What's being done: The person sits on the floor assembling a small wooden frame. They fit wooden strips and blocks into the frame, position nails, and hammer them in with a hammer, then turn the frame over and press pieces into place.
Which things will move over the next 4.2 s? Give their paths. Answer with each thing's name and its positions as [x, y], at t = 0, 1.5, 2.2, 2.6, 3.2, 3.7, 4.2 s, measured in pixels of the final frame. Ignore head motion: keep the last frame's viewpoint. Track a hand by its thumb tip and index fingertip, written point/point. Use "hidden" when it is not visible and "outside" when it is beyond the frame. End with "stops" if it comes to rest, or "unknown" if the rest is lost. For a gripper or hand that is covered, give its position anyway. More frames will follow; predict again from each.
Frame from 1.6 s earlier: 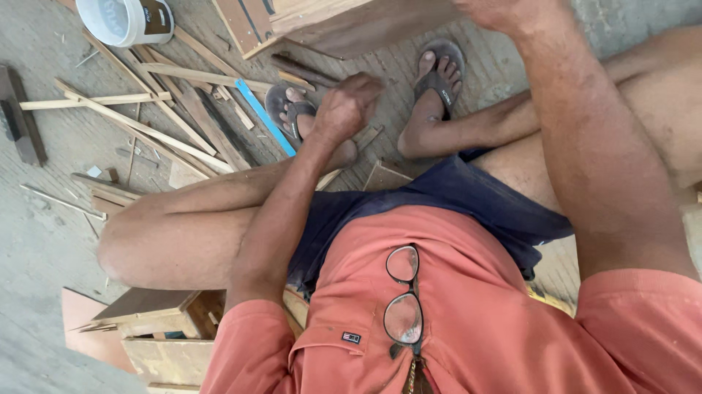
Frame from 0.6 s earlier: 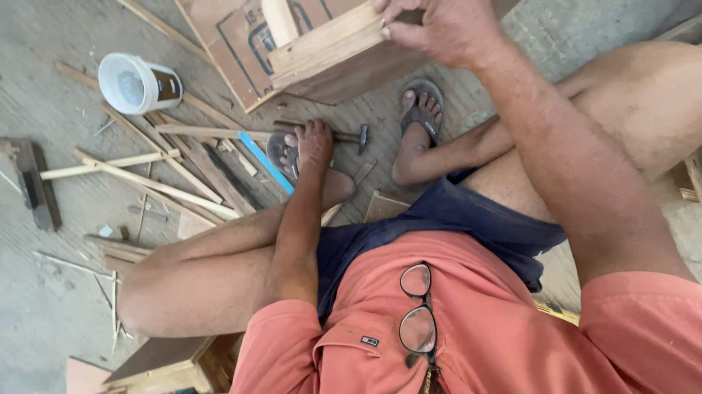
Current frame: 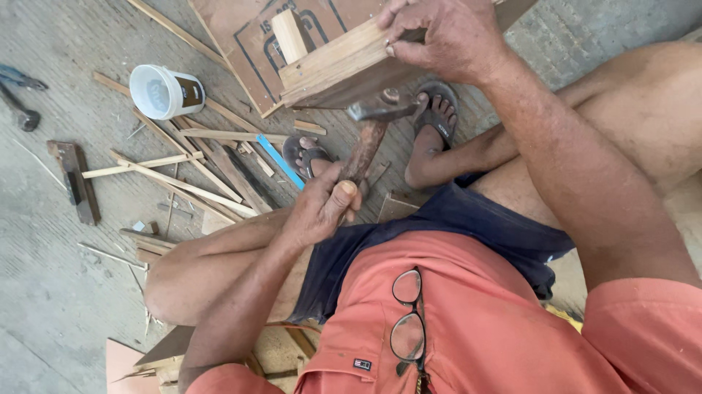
wooden-handled hammer: [367, 142] [342, 136] [346, 132] [361, 112] [324, 87] [297, 111] [368, 118]
wooden frame with plywood panel: [373, 57] [384, 53] [385, 57] [386, 56] [390, 52] [399, 50] [414, 42]
left hand: [354, 183]/[361, 177] [350, 182]/[343, 140] [351, 186]/[337, 144] [357, 179]/[344, 130] [332, 187]/[322, 126] [336, 193]/[329, 127] [347, 182]/[343, 137]
right hand: [393, 46]/[394, 40] [410, 56]/[406, 34] [407, 52]/[409, 31] [409, 55]/[410, 33] stops

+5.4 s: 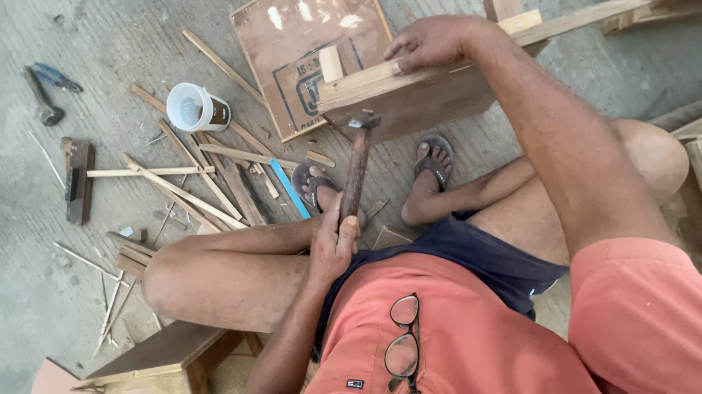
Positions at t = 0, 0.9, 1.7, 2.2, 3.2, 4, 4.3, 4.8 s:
wooden-handled hammer: [356, 170] [345, 197] [347, 199] [320, 181] stops
wooden frame with plywood panel: [428, 82] [428, 87] [401, 99] [392, 94] [415, 92] [410, 93] [405, 106] [407, 109]
left hand: [351, 217]/[345, 191] [351, 233]/[344, 210] [353, 215]/[353, 209] [298, 136]/[300, 137] [308, 79]/[305, 75] [271, 64]/[268, 50] [286, 52]/[292, 45] [451, 93]/[454, 83]
right hand: [398, 73]/[393, 54] [398, 76]/[402, 76] [394, 76]/[414, 71] [452, 91]/[446, 62] [494, 83]/[493, 56] [472, 96]/[472, 71] [465, 103]/[465, 84] [463, 104]/[459, 71]

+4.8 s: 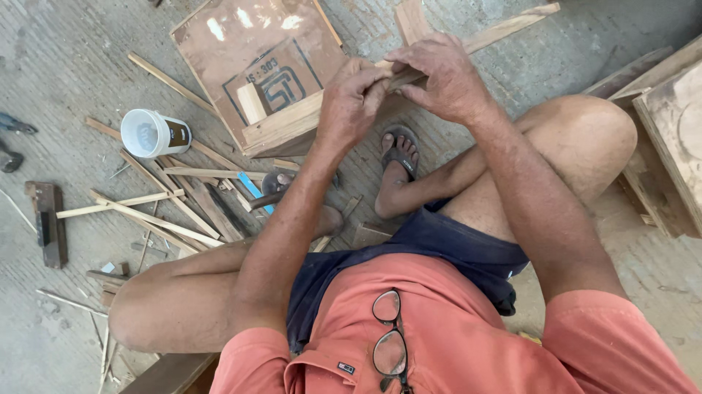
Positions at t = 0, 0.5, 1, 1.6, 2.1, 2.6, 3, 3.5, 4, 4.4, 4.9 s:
wooden-handled hammer: [274, 198] [274, 198] [274, 198] [274, 198] [274, 198] [298, 181] [349, 180] [348, 134] [352, 123] [350, 125] [313, 137]
left hand: [386, 84]/[388, 72] [381, 81]/[382, 71] [380, 78]/[382, 67] [378, 78]/[379, 67] [374, 122]/[382, 100] [298, 185]/[296, 178] [339, 198]/[331, 191] [339, 194]/[342, 162] [347, 185]/[348, 150] [342, 183]/[341, 149] [318, 182]/[310, 154]
right hand: [404, 92]/[391, 58] [406, 85]/[392, 54] [395, 85]/[383, 53] [388, 80]/[378, 50] [390, 76]/[379, 51] [399, 79]/[385, 63] [397, 80]/[384, 64] [394, 84]/[381, 62] [392, 85]/[385, 65] [393, 85]/[380, 57] [419, 81]/[412, 64]

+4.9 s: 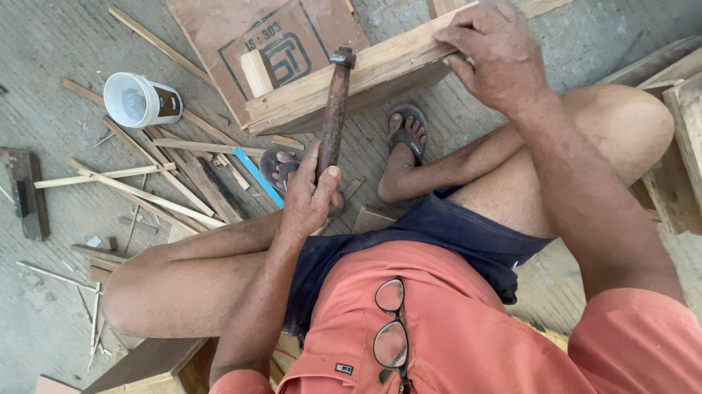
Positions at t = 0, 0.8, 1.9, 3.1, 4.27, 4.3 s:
wooden-handled hammer: [335, 118] [331, 125] [403, 120] [393, 134] [304, 159] [299, 149]
wooden frame with plywood panel: [362, 74] [361, 80] [376, 82] [373, 73] [373, 70] [375, 67]
left hand: [337, 168]/[327, 136] [333, 172]/[325, 143] [371, 198]/[374, 154] [360, 190]/[350, 145] [299, 164]/[300, 160] [291, 162]/[291, 159]
right hand: [450, 62]/[445, 43] [462, 53]/[454, 41] [464, 53]/[458, 44] [461, 50]/[453, 44] [489, 42]/[476, 31] [493, 41]/[480, 29]

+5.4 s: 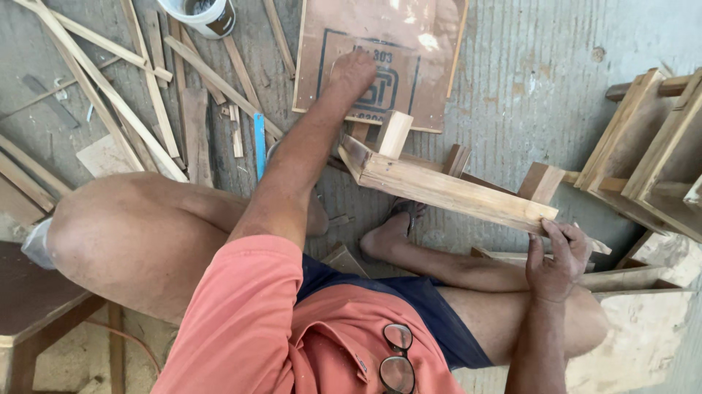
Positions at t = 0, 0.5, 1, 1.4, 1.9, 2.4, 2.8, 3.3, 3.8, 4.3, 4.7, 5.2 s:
wooden-handled hammer: [357, 196] [357, 196] [357, 196] [357, 196] [357, 196] [357, 196] [357, 196] [348, 179] [350, 182] [423, 253] [466, 287] [577, 293]
wooden frame with plywood panel: [452, 192] [447, 192] [473, 213] [470, 217] [469, 215] [467, 210] [469, 203] [456, 190] [453, 189] [462, 194] [460, 196] [464, 204]
small metal nail: hidden hidden hidden hidden [550, 236] [545, 233] [541, 228] [537, 226] [539, 225] [535, 222] stops
left hand: [369, 69]/[370, 68] [329, 78]/[325, 66] [470, 176]/[479, 173] [548, 235]/[553, 233] [550, 237]/[551, 234] [547, 235]/[563, 234] [499, 234]/[515, 231] [331, 179]/[342, 166] [333, 178]/[335, 173] [386, 263]/[388, 240] [416, 304]/[417, 273] [499, 307]/[497, 263]
right hand: [533, 236]/[543, 224] [531, 236]/[543, 226] [544, 244]/[551, 233] [548, 240]/[563, 228] [548, 234]/[564, 223] [536, 228]/[559, 219] [541, 230]/[555, 221] [537, 227]/[544, 225] [536, 225]/[544, 226] [535, 225]/[541, 223] [530, 221]/[536, 222] [532, 226]/[543, 223]

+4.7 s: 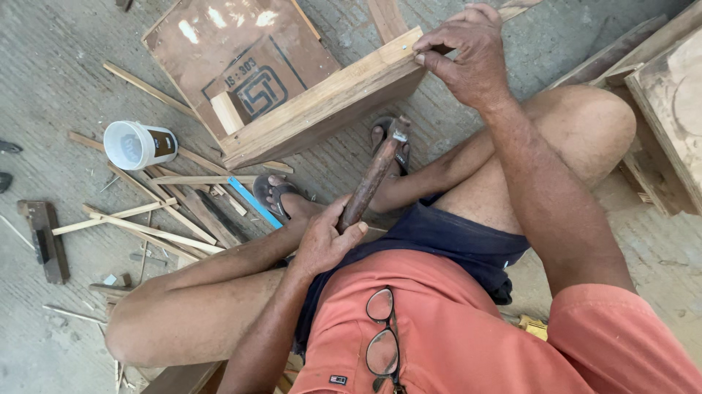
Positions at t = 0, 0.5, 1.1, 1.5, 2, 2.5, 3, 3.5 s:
wooden-handled hammer: [373, 178] [401, 103] [373, 108] [361, 135] [362, 141] [395, 115] [404, 115] [391, 106]
left hand: [363, 225]/[357, 196] [385, 176]/[377, 134] [367, 176]/[361, 138] [360, 186]/[352, 155] [361, 192]/[350, 160] [384, 185]/[375, 144] [386, 177]/[372, 132] [378, 177]/[368, 145]
right hand: [420, 57]/[421, 53] [425, 60]/[423, 48] [425, 67]/[421, 45] [437, 72]/[431, 57] [433, 70]/[422, 41] [432, 50]/[419, 23] [433, 45]/[414, 17] [434, 50]/[414, 19]

